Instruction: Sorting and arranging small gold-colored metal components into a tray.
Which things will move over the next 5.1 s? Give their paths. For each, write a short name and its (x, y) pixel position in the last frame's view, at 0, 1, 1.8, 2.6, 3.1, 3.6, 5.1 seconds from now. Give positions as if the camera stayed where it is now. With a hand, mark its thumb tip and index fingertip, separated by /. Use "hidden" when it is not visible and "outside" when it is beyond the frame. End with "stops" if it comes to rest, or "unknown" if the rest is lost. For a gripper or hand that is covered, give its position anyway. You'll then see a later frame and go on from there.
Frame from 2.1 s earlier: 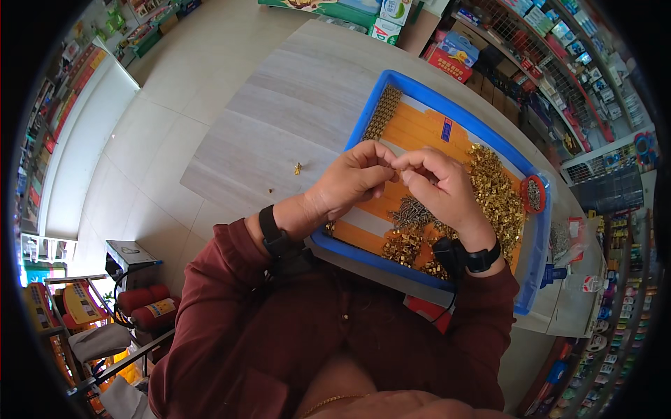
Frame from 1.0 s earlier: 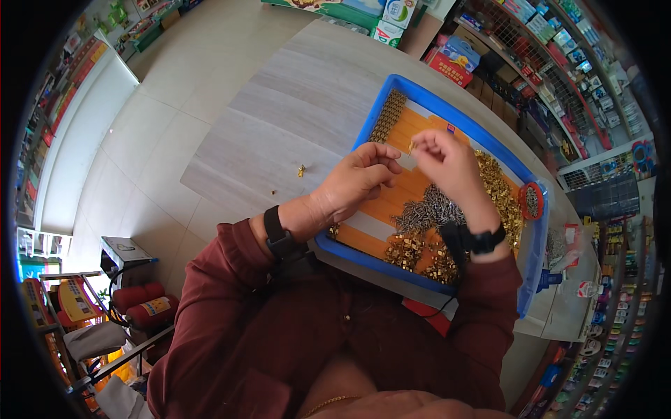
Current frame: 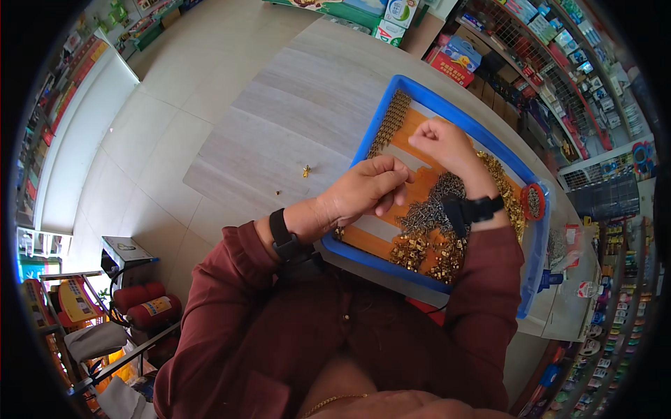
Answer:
small gold metal terminal: hidden (411, 178) (410, 173) (408, 174) (409, 174) (411, 174) (318, 153)
left hand: (404, 179)/(412, 179) (406, 172)/(412, 181) (408, 174)/(410, 172) (402, 167)/(403, 170) (402, 165)/(403, 169) (407, 173)/(406, 172) (314, 138)/(317, 137)
right hand: (414, 142)/(419, 140) (430, 192)/(431, 188) (417, 184)/(425, 176) (415, 184)/(420, 176) (417, 182)/(424, 175) (417, 183)/(423, 177) (424, 175)/(423, 167)

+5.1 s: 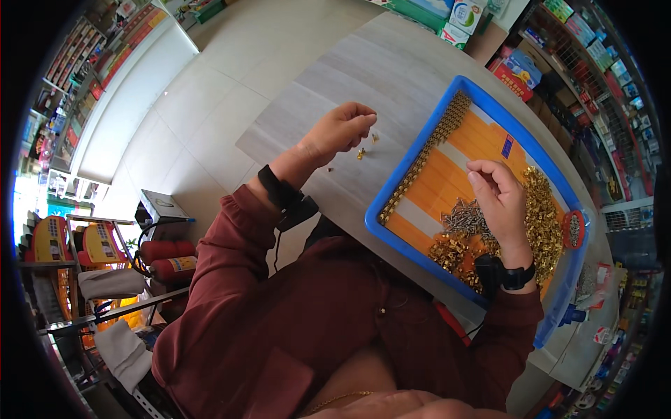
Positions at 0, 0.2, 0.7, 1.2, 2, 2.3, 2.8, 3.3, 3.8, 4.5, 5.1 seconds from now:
small gold metal terminal: (374, 137) (385, 128) stops
small gold metal terminal: hidden hidden hidden (464, 181) (463, 176) (463, 175) (458, 174) (456, 136) (458, 131) stops
left hand: (373, 121)/(376, 121) (361, 109)/(373, 100) (448, 168)/(452, 185) (460, 183)/(466, 174) (461, 175)/(463, 173) (460, 174)/(463, 173) (457, 172)/(463, 167) (450, 184)/(463, 181) stops
right hand: (476, 175)/(475, 167) (477, 175)/(477, 165) (471, 183)/(469, 173) (473, 186)/(475, 179) (470, 179)/(474, 174) (471, 178)/(475, 173) (465, 181)/(466, 167) (460, 138)/(466, 133) (462, 134)/(468, 133) stops

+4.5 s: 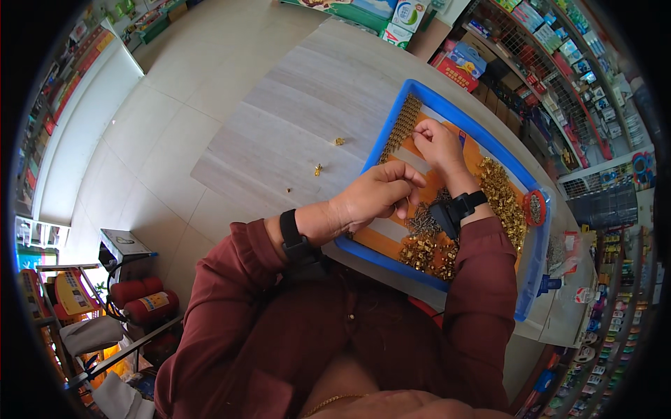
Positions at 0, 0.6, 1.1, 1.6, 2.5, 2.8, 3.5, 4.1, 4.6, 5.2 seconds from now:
small gold metal terminal: (413, 132) (411, 134) (407, 138) (403, 141) hidden hidden hidden hidden hidden hidden
small gold metal terminal: hidden hidden hidden hidden hidden (400, 176) (423, 178) (421, 185) (421, 174) (425, 178)
left hand: (411, 190)/(424, 185) (411, 190)/(423, 184) (410, 189)/(422, 185) (409, 190)/(422, 185) (399, 164)/(412, 161) (402, 180)/(414, 167) (418, 179)/(417, 177) (424, 185)/(419, 179) (416, 175)/(415, 172) (421, 183)/(418, 177)
right hand: (420, 135)/(420, 132) (417, 136)/(420, 137) (413, 140)/(414, 138) (407, 143)/(413, 140) (405, 198)/(404, 184) (437, 215)/(443, 201) (437, 187)/(436, 178) (425, 193)/(423, 182) (436, 177)/(438, 170) (438, 175)/(435, 169)

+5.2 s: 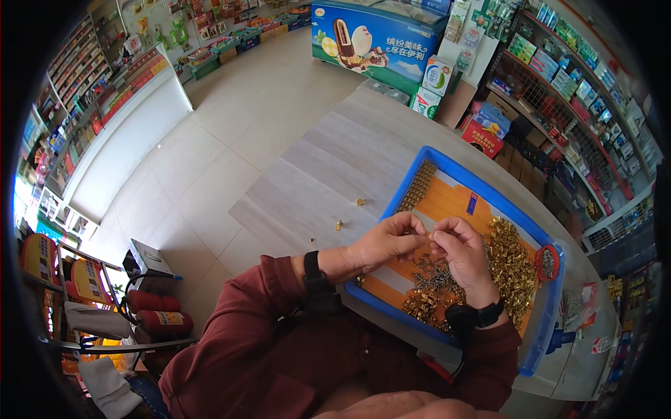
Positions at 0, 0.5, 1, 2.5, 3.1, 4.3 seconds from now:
small gold metal terminal: hidden hidden hidden (418, 223) (420, 225) (451, 182)
left hand: (427, 241)/(425, 235) (425, 235)/(428, 233) (419, 238)/(425, 231) (416, 221)/(424, 216) (418, 226)/(422, 220) (414, 235)/(425, 225)
right hand: (441, 233)/(440, 228) (432, 241)/(435, 236) (436, 232)/(437, 223) (414, 262)/(416, 248) (438, 229)/(435, 223) (455, 187)/(458, 182)

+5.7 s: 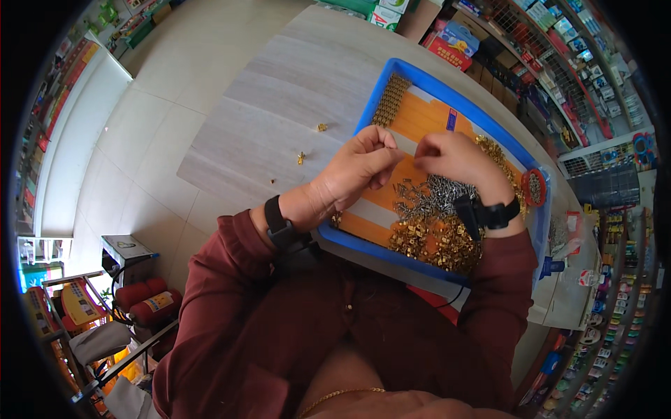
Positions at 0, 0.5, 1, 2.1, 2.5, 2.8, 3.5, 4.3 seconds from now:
small gold metal terminal: hidden (402, 147) (402, 156) (397, 148) (427, 124) (418, 129) (425, 108) (410, 88)
left hand: (400, 152)/(397, 147) (398, 146)/(406, 146) (398, 151)/(407, 148) (390, 144)/(394, 139) (392, 139)/(401, 137) (393, 132)/(406, 138) (405, 160)/(413, 149) (407, 159)/(412, 151)
right hand: (422, 164)/(425, 157) (418, 184)/(419, 176) (415, 157)/(415, 150) (409, 153)/(404, 137) (432, 132)/(429, 119) (428, 135)/(423, 123) (429, 112)/(429, 105) (415, 89)/(418, 89)

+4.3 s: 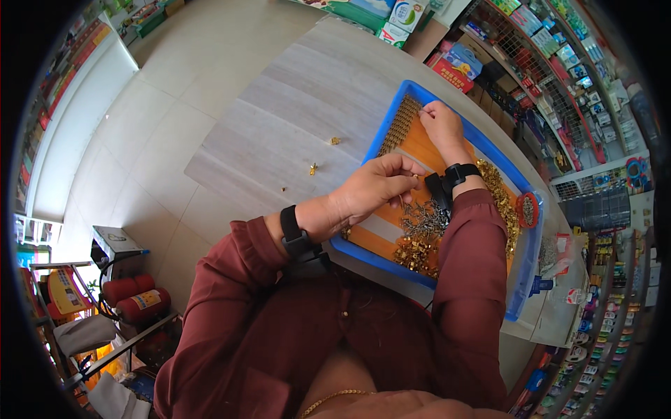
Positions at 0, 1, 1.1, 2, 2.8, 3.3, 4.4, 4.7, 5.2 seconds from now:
left hand: (419, 181)/(424, 174) (420, 166)/(421, 168) (419, 164)/(421, 167) (425, 164)/(423, 168) (425, 165)/(423, 169) (424, 165)/(422, 169) (422, 168)/(423, 167) (418, 170)/(420, 166) (415, 177)/(420, 171)
right hand: (425, 112)/(428, 112) (414, 186)/(412, 174) (407, 193)/(404, 181) (332, 262)/(322, 241) (329, 263)/(326, 246) (334, 250)/(335, 243) (345, 240)/(349, 232) (459, 156)/(448, 154) (421, 202)/(425, 196)

